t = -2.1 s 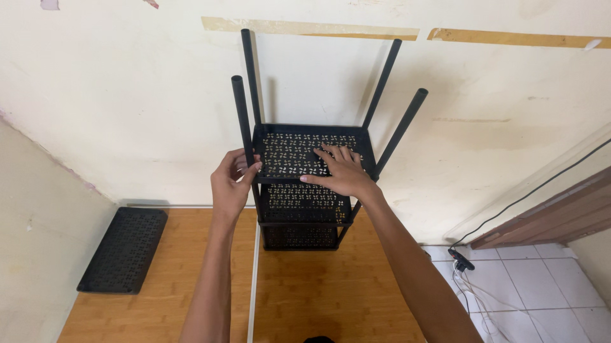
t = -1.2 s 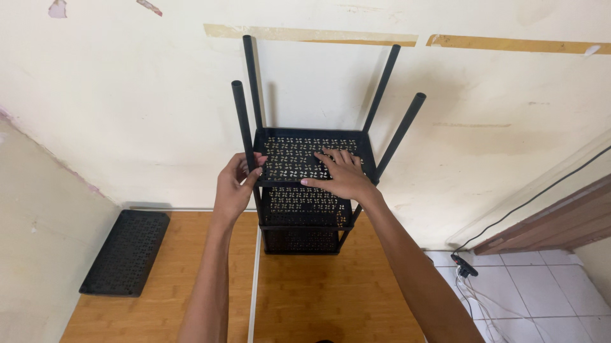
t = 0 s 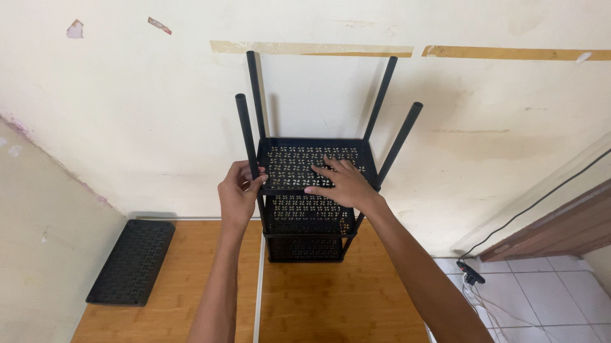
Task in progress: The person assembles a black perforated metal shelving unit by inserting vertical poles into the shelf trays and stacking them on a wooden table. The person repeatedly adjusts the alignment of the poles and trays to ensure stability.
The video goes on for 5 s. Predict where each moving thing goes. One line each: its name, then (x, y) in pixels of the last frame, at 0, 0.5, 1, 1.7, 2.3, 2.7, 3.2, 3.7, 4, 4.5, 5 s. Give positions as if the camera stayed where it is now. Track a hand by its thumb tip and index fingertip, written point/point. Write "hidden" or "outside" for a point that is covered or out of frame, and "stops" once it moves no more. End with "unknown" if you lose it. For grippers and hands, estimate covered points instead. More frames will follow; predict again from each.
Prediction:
right hand: (307, 193)/(315, 169) (382, 164)/(397, 160) (379, 160)/(369, 158) (365, 168)/(396, 145) (310, 199)/(316, 166) (309, 199)/(316, 167) (308, 198)/(315, 167) (308, 199)/(315, 168) (306, 203)/(316, 168) (305, 203)/(314, 166) (305, 206)/(312, 166)

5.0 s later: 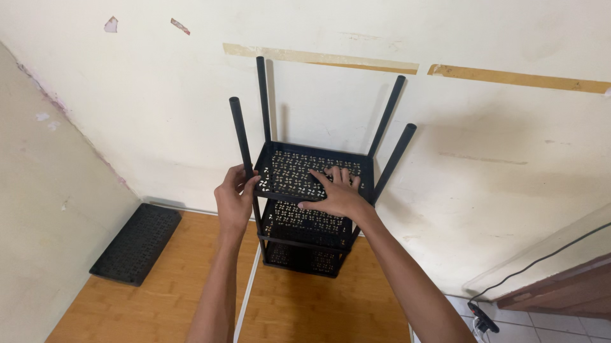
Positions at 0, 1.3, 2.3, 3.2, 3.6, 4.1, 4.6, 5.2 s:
right hand: (300, 211)/(313, 173) (298, 214)/(312, 176) (299, 213)/(315, 177) (298, 216)/(320, 173) (295, 211)/(320, 172) (292, 212)/(317, 173) (291, 212)/(315, 173) (288, 213)/(311, 175)

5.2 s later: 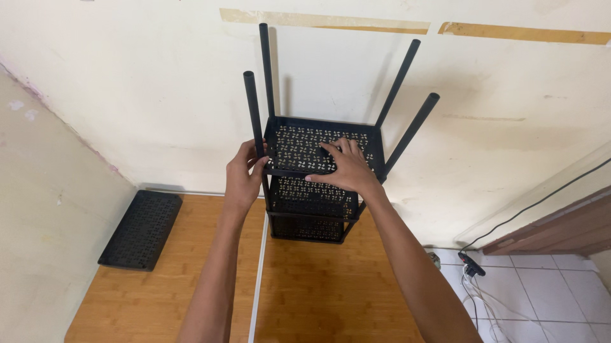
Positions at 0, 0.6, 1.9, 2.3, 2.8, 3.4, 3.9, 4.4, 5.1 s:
left hand: (267, 155)/(263, 140) (266, 156)/(265, 140) (274, 150)/(265, 148) (273, 150)/(265, 144) (271, 148)/(266, 144) (276, 149)/(268, 135) (276, 148)/(274, 134) (276, 145)/(274, 134) (274, 147)/(269, 142)
right hand: (306, 186)/(324, 146) (310, 185)/(317, 152) (314, 183)/(321, 148) (313, 184)/(322, 146) (319, 181)/(318, 163) (322, 177)/(325, 162) (320, 165)/(322, 153) stops

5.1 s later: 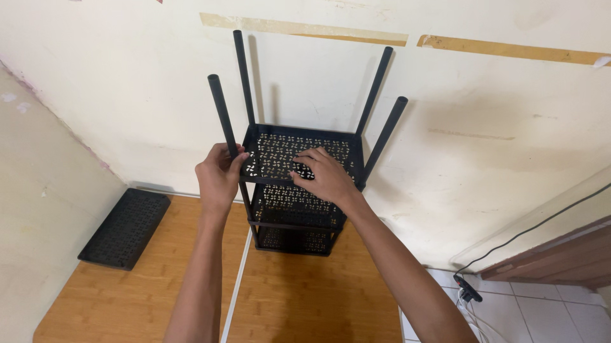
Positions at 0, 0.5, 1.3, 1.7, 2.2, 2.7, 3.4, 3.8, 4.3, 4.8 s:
black shelf pole: (224, 119) (229, 118) (230, 117) (229, 117) (231, 117) (233, 118) (234, 119) (217, 111) (190, 116) (62, 158)
left hand: (243, 154)/(239, 149) (243, 157)/(236, 148) (244, 159)/(237, 150) (244, 160)/(237, 155) (246, 158)/(237, 154) (247, 161)/(239, 156) (243, 161)/(242, 149) (245, 158)/(233, 151) (204, 170)/(189, 156) (48, 222)/(30, 206)
right hand: (292, 176)/(298, 162) (292, 176)/(299, 162) (294, 175)/(300, 161) (294, 175)/(301, 161) (294, 175)/(300, 160) (295, 175)/(301, 161) (293, 176)/(299, 161) (294, 177)/(300, 162) (237, 158)/(226, 135) (54, 159)/(43, 111)

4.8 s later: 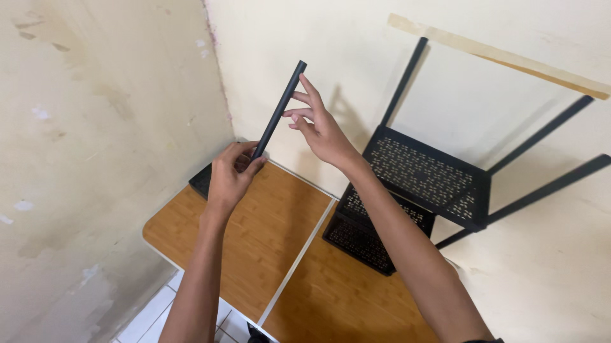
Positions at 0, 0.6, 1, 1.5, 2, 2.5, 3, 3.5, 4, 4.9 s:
black shelf pole: (279, 112) (228, 132) (232, 155) (244, 175) stops
left hand: (265, 160)/(258, 143) (203, 143)/(197, 131) (206, 152)/(202, 144) (216, 167)/(212, 162) (219, 170)/(218, 168) (220, 151)/(218, 146) (248, 119)/(247, 111) (341, 114)/(342, 106) (375, 140)/(383, 122) (392, 118)/(395, 105)
right hand: (295, 114)/(302, 75) (240, 103)/(242, 79) (245, 126)/(246, 111) (244, 155)/(249, 135) (243, 162)/(243, 144) (242, 153)/(239, 132) (249, 123)/(249, 99) (339, 112)/(339, 97) (408, 145)/(419, 121) (407, 152)/(412, 130)

